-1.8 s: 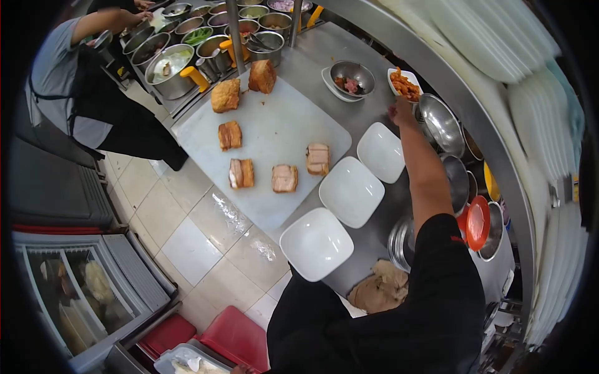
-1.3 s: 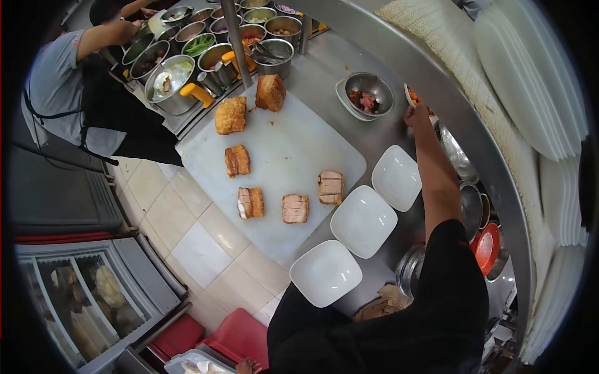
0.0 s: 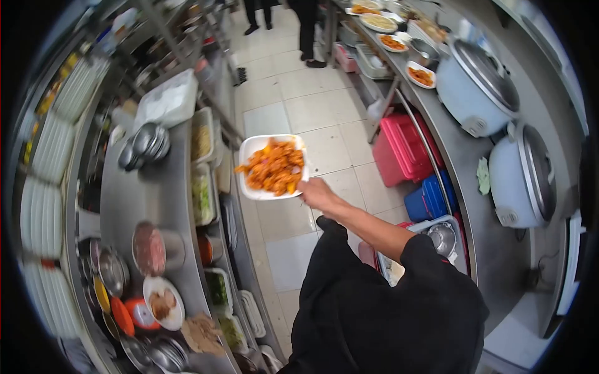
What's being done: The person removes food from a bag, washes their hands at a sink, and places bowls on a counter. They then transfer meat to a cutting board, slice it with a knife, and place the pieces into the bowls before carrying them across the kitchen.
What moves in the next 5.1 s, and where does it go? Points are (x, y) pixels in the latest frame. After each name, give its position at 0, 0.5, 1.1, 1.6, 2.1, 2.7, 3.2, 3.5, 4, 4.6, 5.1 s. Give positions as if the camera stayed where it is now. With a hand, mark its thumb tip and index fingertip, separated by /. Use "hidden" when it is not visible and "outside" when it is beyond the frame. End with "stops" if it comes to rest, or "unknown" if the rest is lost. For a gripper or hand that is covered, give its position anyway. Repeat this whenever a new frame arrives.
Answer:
white plate of orange stir-fry: (273, 166) (431, 124) (450, 131) hidden hidden hidden hidden hidden hidden hidden hidden
left hand: (296, 325)/(300, 324) (279, 274)/(282, 276) (289, 273)/(291, 275) (322, 315)/(329, 313) outside outside outside outside outside outside outside
right hand: (297, 183)/(300, 196) (432, 139)/(428, 144) (453, 143)/(449, 143) (291, 202)/(289, 199) (240, 344)/(230, 342) outside outside outside outside outside outside

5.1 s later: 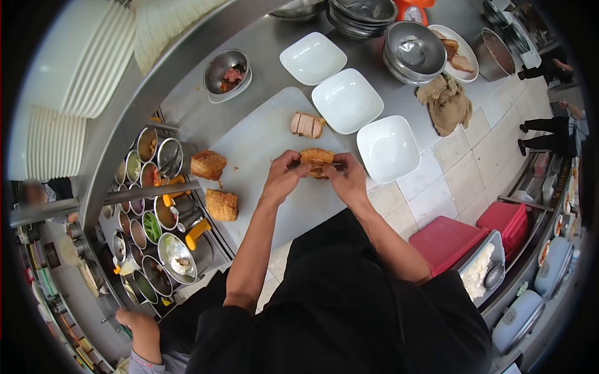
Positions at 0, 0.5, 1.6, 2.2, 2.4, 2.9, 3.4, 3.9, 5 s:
sliced pork belly portion: (317, 157) (304, 121) (318, 65) (320, 59) (306, 62) (314, 63) stops
sliced pork belly portion: (307, 124) (302, 137) hidden hidden hidden hidden hidden hidden hidden
crispy pork belly block: (222, 205) (222, 205) (222, 205) (222, 205) (222, 205) (223, 205) (266, 194) (269, 191) (267, 204)
yellow-handled knife: (197, 233) (197, 233) (197, 233) (197, 233) (197, 233) (192, 254) (189, 311) (239, 261) (276, 194)
left hand: (310, 164)/(305, 160) (293, 126)/(291, 122) (315, 72)/(299, 47) (277, 203)/(262, 189) (205, 253)/(194, 255) (189, 251)/(189, 253) (174, 345)/(169, 339) (244, 294)/(248, 291) (271, 245)/(276, 251)
right hand: (326, 164)/(334, 157) (312, 129)/(323, 121) (326, 72)/(317, 40) (326, 60)/(320, 37) (297, 79)/(290, 56) (232, 217)/(217, 191) (273, 211)/(275, 185) (280, 202)/(277, 177) (283, 217)/(279, 204)

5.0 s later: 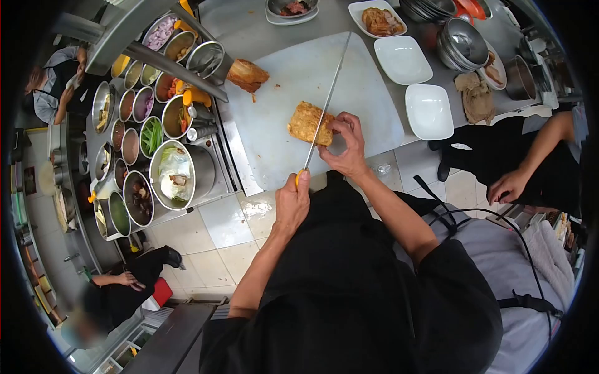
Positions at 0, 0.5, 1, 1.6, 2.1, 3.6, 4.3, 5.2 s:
crispy pork belly block: (311, 123) (311, 122) (310, 122) (306, 119) (304, 120) (302, 118) stops
yellow-handled knife: (323, 117) (318, 140) (323, 126) (327, 117) (286, 120) (307, 137) (311, 129) (274, 109)
pork belly end slice: hidden hidden hidden (330, 135) (359, 124) stops
left hand: (305, 169)/(302, 184) (302, 184)/(290, 201) (302, 168)/(292, 191) (306, 152)/(295, 178) (268, 177)/(276, 203) (284, 185)/(279, 213) (296, 164)/(289, 190) (262, 156)/(271, 188)
right hand: (323, 143)/(329, 123) (326, 138)/(333, 120) (321, 143)/(332, 121) (324, 142)/(336, 120) (314, 138)/(317, 117) (313, 137)/(315, 117) (313, 101)/(323, 82) (311, 110)/(314, 92)

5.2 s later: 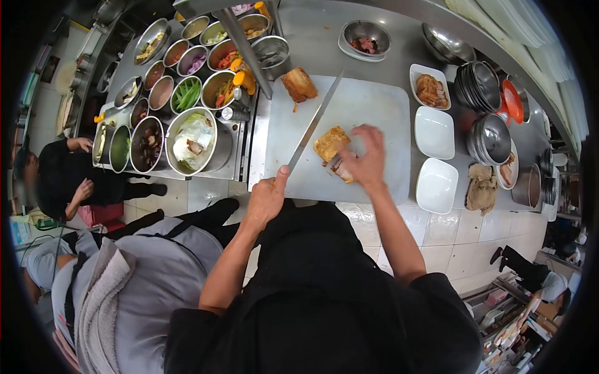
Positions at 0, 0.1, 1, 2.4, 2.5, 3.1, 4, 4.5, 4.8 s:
crispy pork belly block: (331, 144) (331, 144) (327, 140) (333, 141) (333, 139) (315, 126) (317, 127) stops
yellow-handled knife: (312, 128) (320, 131) (321, 156) (302, 136) (299, 138) (283, 139) (271, 134) (303, 144) (322, 164)
pork belly end slice: (375, 173) (375, 173) (375, 173) (375, 173) (375, 173) (375, 173) (375, 173) (368, 172) (387, 164)
left hand: (285, 164)/(277, 195) (291, 165)/(282, 195) (289, 183)/(275, 204) (266, 177)/(257, 202) (265, 177)/(256, 202) (253, 173)/(245, 201) (240, 179)/(238, 207) (258, 188)/(251, 214) (279, 195)/(262, 212)
right hand: (343, 144)/(353, 130) (331, 153)/(341, 137) (330, 152)/(342, 138) (334, 167)/(355, 132) (331, 159)/(354, 126) (317, 145)/(334, 113) (329, 152)/(335, 122) (357, 169)/(393, 156) (374, 171)/(395, 152)

